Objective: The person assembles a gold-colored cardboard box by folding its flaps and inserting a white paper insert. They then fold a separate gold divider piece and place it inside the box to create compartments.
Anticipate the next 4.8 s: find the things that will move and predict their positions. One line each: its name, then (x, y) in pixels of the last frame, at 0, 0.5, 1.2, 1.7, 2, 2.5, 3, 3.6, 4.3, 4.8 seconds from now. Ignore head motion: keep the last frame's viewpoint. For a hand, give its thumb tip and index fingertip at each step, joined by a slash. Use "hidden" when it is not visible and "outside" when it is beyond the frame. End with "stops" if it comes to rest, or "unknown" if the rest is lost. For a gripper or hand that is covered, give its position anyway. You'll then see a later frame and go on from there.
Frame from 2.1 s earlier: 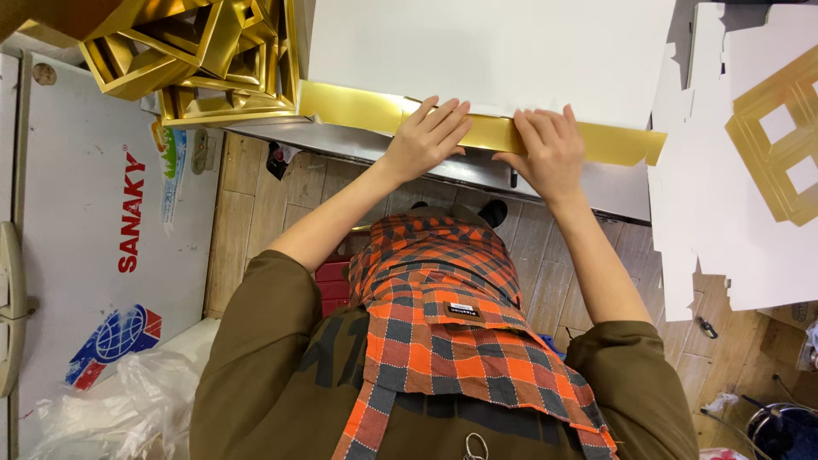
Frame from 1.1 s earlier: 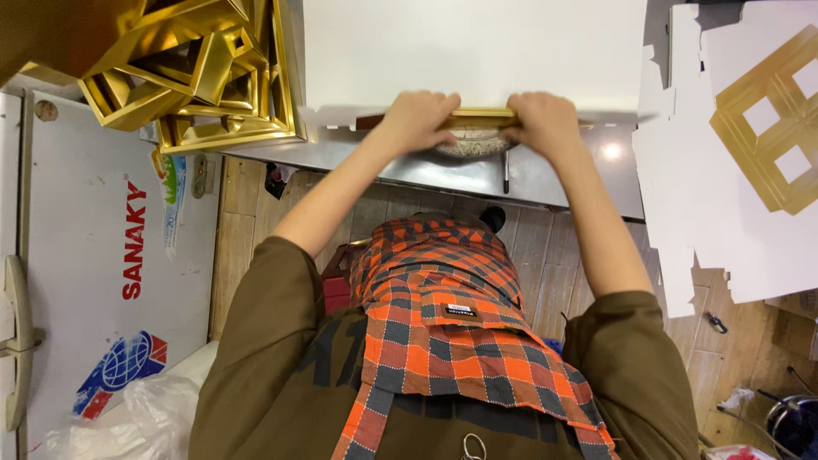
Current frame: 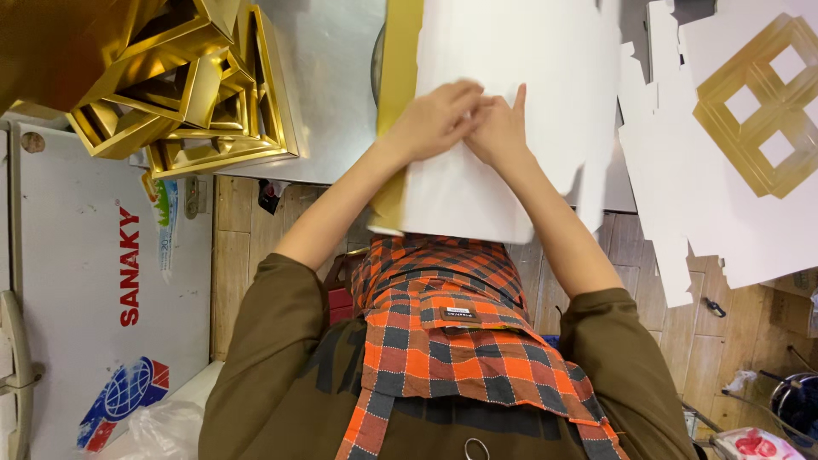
gold and white cardboard box blank: (498, 96) (495, 101) (480, 71) (470, 66) (472, 63) (473, 66) (480, 80) (473, 75) (474, 67) (479, 58)
left hand: (465, 116)/(475, 93) (364, 160)/(423, 104) (404, 135)/(401, 120) (425, 118)/(449, 51) (436, 141)/(438, 66) (439, 141)/(427, 101) (434, 173)/(432, 136) (445, 164)/(440, 138) (449, 148)/(438, 137) (443, 129)/(433, 102)
right hand: (454, 122)/(469, 90) (500, 176)/(488, 146) (538, 147)/(532, 139) (469, 134)/(493, 57) (461, 147)/(486, 78) (472, 145)/(486, 106) (469, 180)/(483, 141) (486, 168)/(501, 126) (481, 154)/(495, 133) (491, 135)/(508, 114)

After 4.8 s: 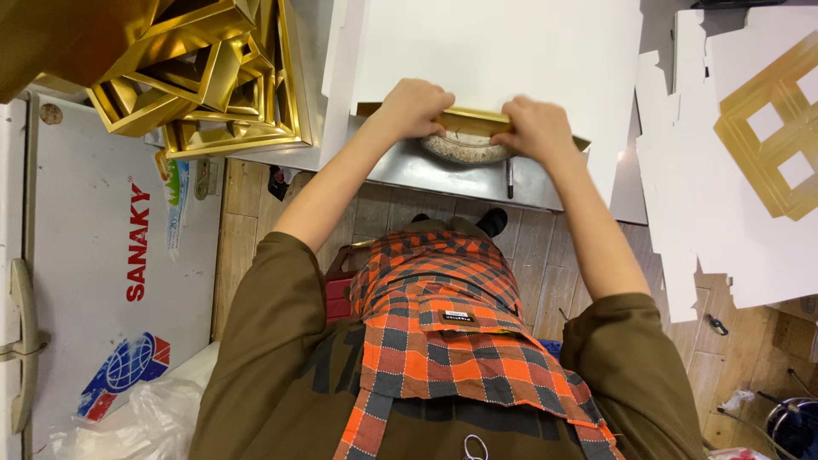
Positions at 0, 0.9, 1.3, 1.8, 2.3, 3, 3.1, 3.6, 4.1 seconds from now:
gold and white cardboard box blank: (483, 66) (506, 71) (523, 84) (521, 119) (506, 121) (513, 111) (514, 95) (509, 79) (474, 67)
left hand: (444, 136)/(435, 110) (427, 62)/(425, 36) (487, 154)/(503, 132) (427, 229)/(445, 152) (391, 139)/(398, 98) (413, 209)/(449, 167) (430, 178)/(446, 157) (492, 122)/(477, 128) (462, 85)/(458, 104)
right hand: (493, 144)/(511, 123) (451, 126)/(488, 87) (482, 115)/(489, 103) (551, 204)/(529, 161) (514, 231)/(485, 213) (549, 214)/(531, 173) (556, 199)/(542, 163) (576, 164)/(594, 159) (474, 130)/(487, 81)

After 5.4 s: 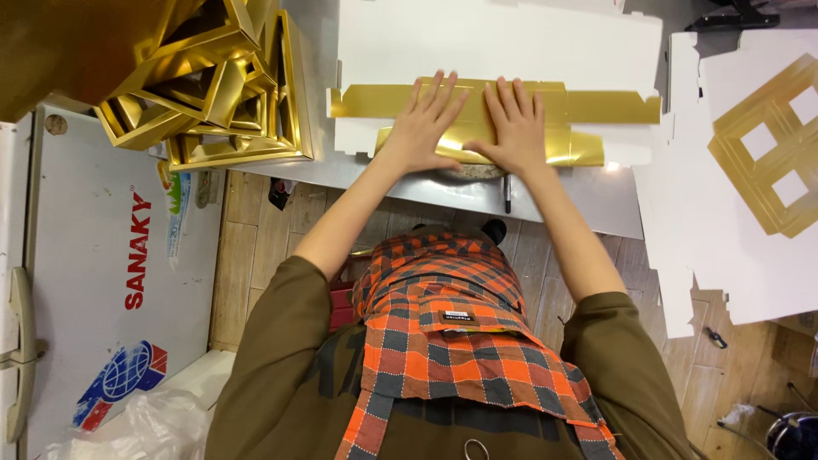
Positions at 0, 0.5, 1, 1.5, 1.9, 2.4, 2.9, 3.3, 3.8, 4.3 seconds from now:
gold and white cardboard box blank: (492, 83) (488, 92) (493, 77) (497, 78) (492, 86) (494, 92) (490, 100) (489, 99) (493, 81) (488, 74)
left hand: (459, 173)/(461, 93) (456, 166)/(456, 91) (455, 156)/(450, 123) (445, 152)/(442, 137) (435, 177)/(438, 141) (441, 174)/(449, 151) (443, 180)/(447, 153) (438, 163)/(446, 146) (452, 144)/(446, 122) (467, 102)/(454, 66)
right hand: (465, 148)/(489, 88) (494, 165)/(519, 100) (503, 152)/(523, 137) (510, 160)/(524, 155) (506, 188)/(521, 148) (509, 186)/(514, 152) (513, 175)/(513, 155) (510, 170)/(509, 149) (515, 146)/(520, 128) (486, 115)/(505, 71)

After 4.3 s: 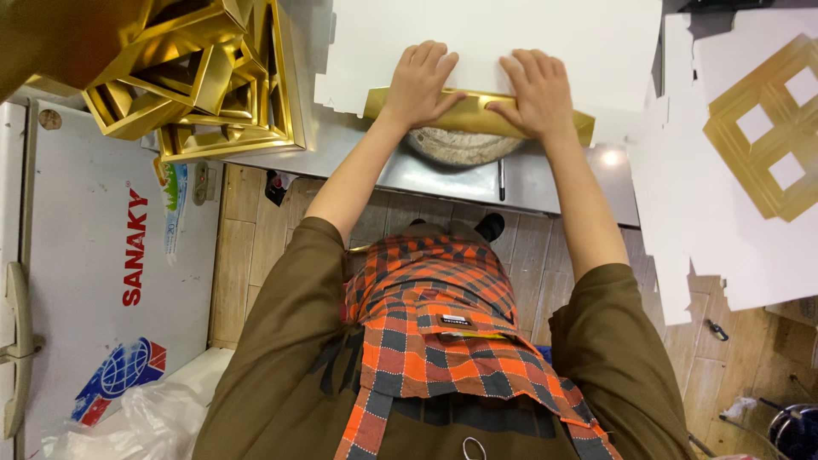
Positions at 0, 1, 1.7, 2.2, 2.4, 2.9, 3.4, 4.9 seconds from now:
gold and white cardboard box blank: (488, 61) (507, 103) (492, 89) (478, 59) (478, 59) (479, 63) (477, 79) (493, 72)
left hand: (467, 91)/(455, 54) (460, 188)/(469, 148) (397, 160)/(411, 143) (412, 117)/(413, 44) (446, 137)/(457, 59) (458, 143)/(456, 105) (445, 174)/(446, 135) (455, 159)/(452, 135)
right hand: (486, 104)/(506, 59) (519, 143)/(506, 107) (558, 183)/(541, 166) (519, 128)/(545, 60) (481, 137)/(503, 65) (490, 141)/(507, 112) (479, 175)/(495, 141) (499, 166)/(512, 130)

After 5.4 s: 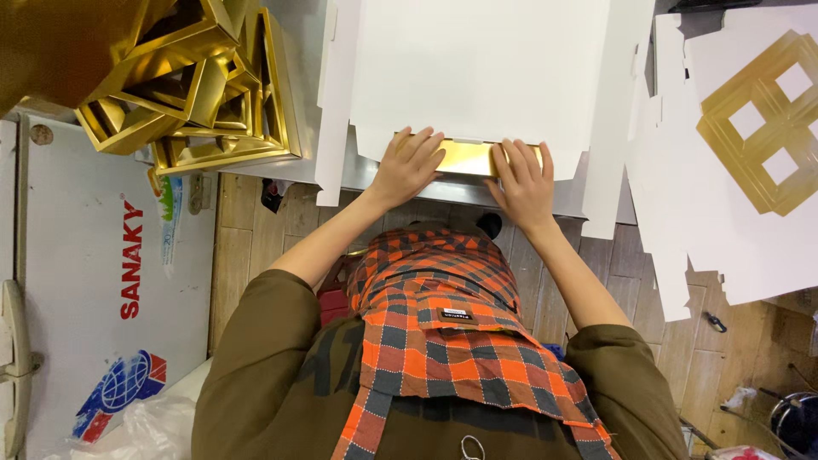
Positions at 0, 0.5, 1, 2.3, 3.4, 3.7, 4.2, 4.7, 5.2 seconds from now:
gold and white cardboard box blank: (478, 77) (480, 70) (477, 70) (480, 67) (494, 108) (475, 113) (469, 115) (476, 103) (479, 102)
left hand: (437, 171)/(439, 152) (459, 135)/(446, 118) (466, 105)/(451, 70) (309, 59)/(349, 74) (395, 105)/(399, 57) (400, 103)/(405, 67) (362, 186)/(389, 152) (369, 146)/(377, 140) (404, 114)/(407, 93)
right hand: (489, 180)/(495, 150) (495, 138)/(511, 118) (478, 98)/(496, 52) (472, 171)/(490, 129) (613, 127)/(607, 132) (548, 128)/(572, 115) (552, 130)/(553, 116) (560, 211)/(542, 172) (562, 127)/(574, 107)

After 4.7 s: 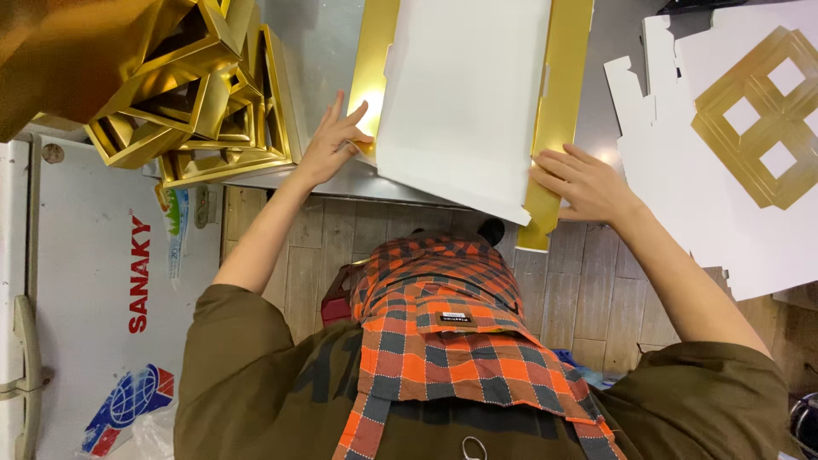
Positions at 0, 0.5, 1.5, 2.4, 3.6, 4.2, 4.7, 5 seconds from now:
gold and white cardboard box blank: (467, 100) (470, 99) (455, 82) (456, 85) (457, 69) (421, 73) (419, 89) (413, 98)
left hand: (363, 146)/(372, 140) (397, 114)/(399, 93) (405, 134)/(452, 111) (378, 145)/(377, 134) (455, 175)/(455, 146) (488, 96)/(490, 76) (506, 84)/(516, 86) (499, 89)/(511, 86)
right hand: (555, 203)/(534, 166) (552, 121)/(563, 100) (467, 130)/(471, 119) (483, 128)/(483, 112) (524, 115)/(573, 93) (501, 107)/(552, 74) (511, 96)/(545, 54) (506, 92)/(540, 46)

